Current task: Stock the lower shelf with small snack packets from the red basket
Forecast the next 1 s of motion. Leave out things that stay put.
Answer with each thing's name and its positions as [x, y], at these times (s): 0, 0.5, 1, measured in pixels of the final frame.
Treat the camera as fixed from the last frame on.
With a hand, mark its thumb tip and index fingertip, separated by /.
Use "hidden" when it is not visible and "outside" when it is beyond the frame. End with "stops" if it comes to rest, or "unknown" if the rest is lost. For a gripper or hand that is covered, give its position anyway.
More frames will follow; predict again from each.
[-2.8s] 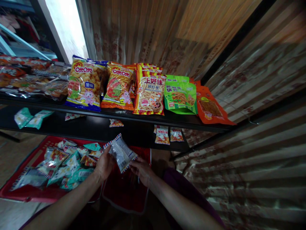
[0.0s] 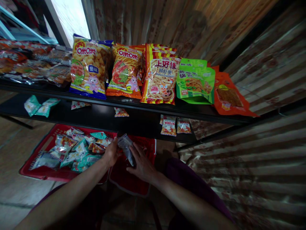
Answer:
small white and orange snack packet with striped edges: [127, 149] [133, 143] [128, 149]
right hand: [128, 168]/[130, 146] [139, 148]/[138, 146] [136, 155]/[137, 154]

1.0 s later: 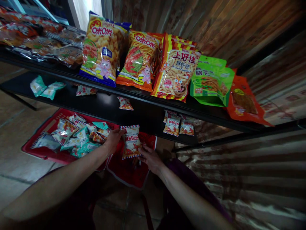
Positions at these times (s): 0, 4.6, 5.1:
small white and orange snack packet with striped edges: [131, 141] hidden [155, 105]

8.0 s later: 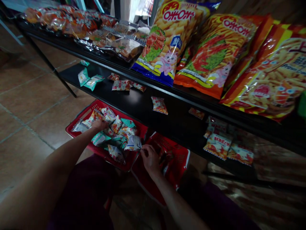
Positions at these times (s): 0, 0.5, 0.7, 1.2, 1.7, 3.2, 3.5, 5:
small white and orange snack packet with striped edges: [133, 143] [135, 145] [135, 148] [135, 145] [164, 159] [161, 153] [164, 159] [181, 161]
left hand: [108, 124]/[105, 126] [126, 135]/[128, 141] [131, 147]/[133, 149] [134, 155]/[133, 145] [155, 169]/[157, 155] [157, 144]/[154, 145] unknown
right hand: [143, 150]/[141, 150] [145, 152]/[143, 152] [144, 156]/[141, 156] [145, 157]/[143, 156] [178, 152]/[176, 150] [165, 166]/[165, 149] [161, 173]/[164, 150] [190, 153]/[185, 155]

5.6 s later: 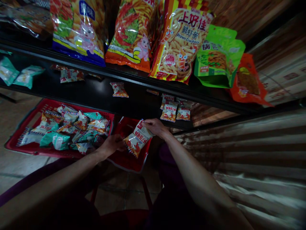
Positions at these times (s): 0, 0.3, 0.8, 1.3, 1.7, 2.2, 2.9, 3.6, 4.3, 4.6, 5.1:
small white and orange snack packet with striped edges: [138, 138] [135, 137] [140, 142] [139, 142] [123, 118] [122, 126] [119, 132] [122, 131] [122, 134] [124, 126] [124, 124]
left hand: [127, 142]/[124, 143] [124, 137]/[119, 137] [129, 146]/[131, 144] [134, 148]/[133, 150] [122, 130]/[121, 131] [112, 120]/[115, 121] [112, 117]/[111, 119] [111, 115]/[109, 119] [114, 122]/[114, 123] [113, 117]/[111, 117] [110, 115]/[109, 114]
right hand: [142, 124]/[142, 128] [143, 123]/[141, 126] [141, 125]/[140, 128] [138, 124]/[137, 126] [135, 126]/[134, 122] [131, 134]/[131, 135] [129, 138]/[129, 139] [127, 140]/[126, 137] [128, 141]/[128, 144] [133, 136]/[136, 138] [132, 134]/[134, 133]

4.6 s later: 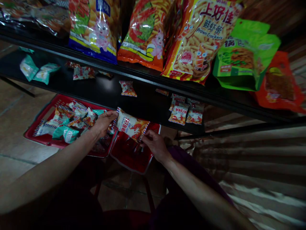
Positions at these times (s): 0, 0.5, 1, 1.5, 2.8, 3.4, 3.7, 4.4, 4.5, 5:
small white and orange snack packet with striped edges: [131, 126] [131, 124] [129, 125] [136, 119] [134, 137] [141, 125] [140, 126] [139, 123] [140, 121] [138, 123]
left hand: [121, 115]/[119, 115] [119, 113]/[117, 113] [118, 113]/[118, 110] [119, 113]/[120, 115] [129, 121]/[127, 124] [134, 138]/[134, 139] [134, 137]/[133, 138] [137, 135]/[136, 133] [137, 133]/[137, 132] [134, 130]/[132, 129]
right hand: [140, 136]/[143, 138] [139, 135]/[141, 133] [143, 132]/[143, 132] [144, 131]/[148, 128] [147, 122]/[144, 122] [155, 119]/[157, 120] [155, 119]/[156, 118] [141, 129]/[142, 127] stops

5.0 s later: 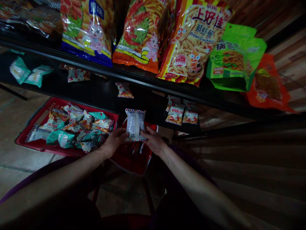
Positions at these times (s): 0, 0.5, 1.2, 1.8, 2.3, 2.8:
small white and orange snack packet with striped edges: [135, 125] [129, 131] [130, 130] [132, 130] [131, 130] [129, 131]
left hand: [131, 133]/[129, 132] [128, 128]/[127, 126] [127, 124]/[125, 126] [123, 122]/[122, 124] [124, 122]/[122, 123] [128, 127]/[126, 124]
right hand: [140, 131]/[141, 127] [136, 135]/[135, 127] [131, 146]/[133, 128] [140, 135]/[139, 131] [137, 136]/[138, 132] [135, 140]/[138, 136]

